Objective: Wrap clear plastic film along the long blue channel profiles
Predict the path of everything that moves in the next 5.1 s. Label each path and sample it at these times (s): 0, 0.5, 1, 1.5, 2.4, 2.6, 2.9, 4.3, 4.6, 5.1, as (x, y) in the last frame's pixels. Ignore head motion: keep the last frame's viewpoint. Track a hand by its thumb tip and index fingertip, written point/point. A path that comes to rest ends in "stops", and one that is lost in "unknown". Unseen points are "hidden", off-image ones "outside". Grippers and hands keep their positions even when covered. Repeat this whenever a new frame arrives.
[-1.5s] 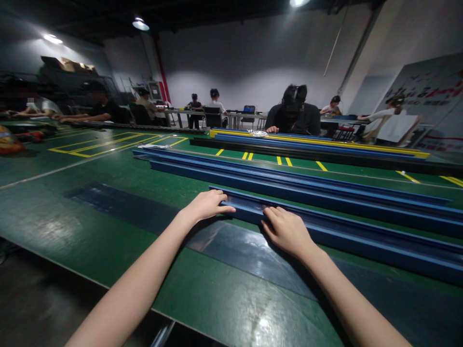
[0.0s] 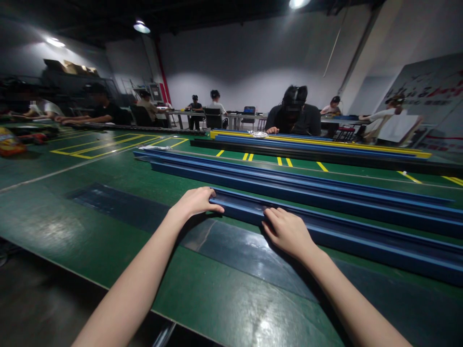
long blue channel profile: (340, 233) (341, 233) (336, 231) (344, 232) (353, 238) (350, 237) (344, 229) (330, 224) (304, 219) (293, 213)
left hand: (224, 209)/(215, 198) (224, 210)/(215, 198) (221, 210)/(215, 199) (226, 197)/(218, 198) (302, 210)/(293, 213) (300, 209)/(292, 212) (287, 201)/(281, 205) (272, 200)/(268, 199) (278, 198)/(270, 203) (258, 192)/(254, 198)
right hand: (265, 222)/(265, 220) (265, 222)/(265, 220) (259, 220)/(259, 218) (267, 213)/(269, 216) (325, 217)/(321, 217) (324, 217)/(322, 219) (328, 219)/(324, 215) (327, 212)/(327, 218) (304, 206)/(303, 211) (321, 206)/(325, 214)

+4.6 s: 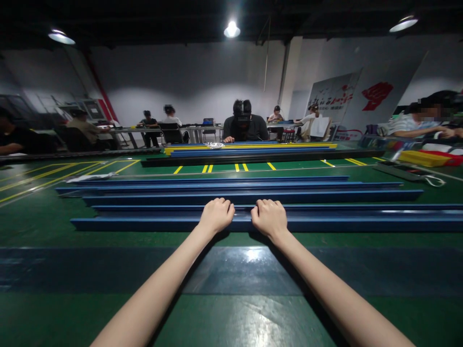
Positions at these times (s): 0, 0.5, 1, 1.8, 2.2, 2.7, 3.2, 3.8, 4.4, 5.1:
long blue channel profile: (259, 218) (250, 215) (248, 215) (251, 209) (252, 203) (250, 202) (252, 198) (252, 193) stops
left hand: (235, 205)/(230, 211) (216, 204)/(215, 209) (210, 203)/(207, 208) (215, 199)/(213, 201) (217, 198)/(215, 195) (217, 196)/(214, 197) (216, 193)/(214, 194) (216, 188)/(214, 191) (220, 190)/(218, 192) (233, 185)/(233, 175)
right hand: (257, 207)/(258, 211) (270, 203)/(275, 208) (289, 200)/(292, 210) (286, 200)/(283, 201) (282, 198)/(281, 189) (280, 198)/(281, 196) (279, 195)/(279, 195) (275, 190)/(275, 190) (280, 192)/(280, 192) (269, 185)/(266, 175)

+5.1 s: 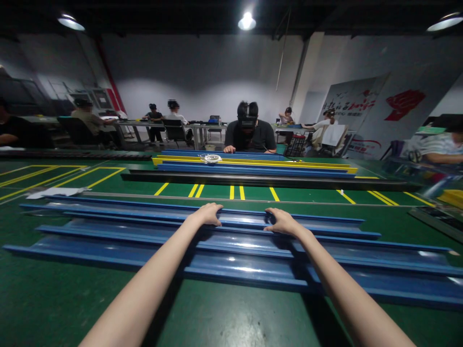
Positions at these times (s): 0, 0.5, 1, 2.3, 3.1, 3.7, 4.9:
long blue channel profile: (228, 216) (228, 218) (222, 208) (210, 314) (210, 329) (198, 323) (157, 309)
left hand: (219, 226)/(223, 207) (222, 228)/(224, 209) (212, 226)/(217, 200) outside/(204, 293) (279, 330)/(265, 311) (257, 310)/(251, 299) (188, 288)/(190, 269)
right hand: (266, 229)/(264, 212) (260, 229)/(261, 211) (261, 224)/(264, 201) outside/(276, 298) outside/(284, 304) outside/(289, 303) (306, 340)/(314, 292)

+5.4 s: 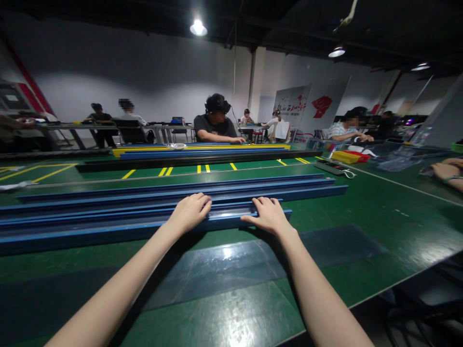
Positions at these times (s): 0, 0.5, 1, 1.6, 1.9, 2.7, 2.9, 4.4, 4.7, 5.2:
long blue channel profile: (141, 223) (139, 222) (117, 226) (110, 227) (104, 229) stops
left hand: (210, 202)/(211, 203) (229, 207)/(224, 210) (203, 208)/(203, 209) (199, 208)/(199, 208) (199, 207)/(199, 208) (199, 208)/(198, 208) (199, 208)/(199, 208) (210, 204)/(213, 203) (214, 230)/(212, 231) (204, 265)/(206, 252)
right hand: (242, 218)/(252, 203) (239, 217)/(251, 203) (224, 219)/(231, 202) (236, 214)/(240, 201) stops

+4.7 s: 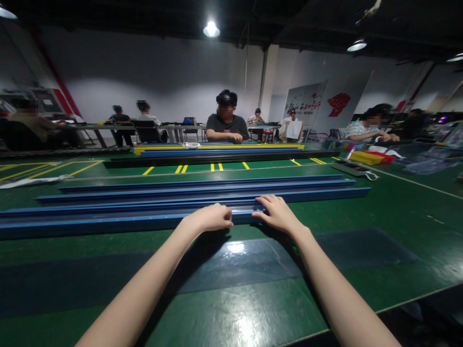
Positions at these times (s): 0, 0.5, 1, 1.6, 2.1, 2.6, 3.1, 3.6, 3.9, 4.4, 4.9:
clear plastic film strip: (213, 266) (214, 266) (214, 264) (214, 264) (215, 252) (216, 229) (216, 223) (217, 216) stops
left hand: (232, 225)/(230, 227) (224, 258)/(224, 246) (222, 253)/(223, 246) (223, 252)/(223, 245) (224, 234)/(224, 236) (229, 211)/(231, 215) (232, 204)/(229, 208) (222, 202)/(218, 203) (220, 199)/(219, 202) (222, 198)/(222, 200) (220, 195)/(220, 197)
right hand: (253, 214)/(255, 200) (253, 214)/(254, 201) (253, 214)/(255, 200) (253, 214)/(255, 200) (253, 214)/(255, 201) (253, 206)/(255, 209) (264, 197)/(267, 203) (276, 192)/(278, 198) (280, 190)/(278, 192) (242, 213)/(238, 201) (241, 216)/(238, 202)

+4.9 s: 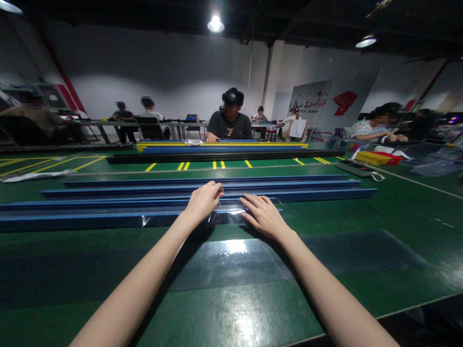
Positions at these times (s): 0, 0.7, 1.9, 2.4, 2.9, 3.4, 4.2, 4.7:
left hand: (221, 193)/(221, 195) (224, 194)/(222, 197) (226, 201)/(223, 200) (227, 201)/(224, 200) (231, 202)/(229, 202) (237, 208)/(238, 204) (227, 201)/(223, 203) (236, 208)/(237, 203)
right hand: (243, 215)/(240, 200) (249, 210)/(245, 199) (266, 203)/(264, 199) (271, 201)/(270, 199) (258, 203)/(259, 201) (255, 204)/(257, 202) (260, 198)/(262, 204) (248, 211)/(246, 204)

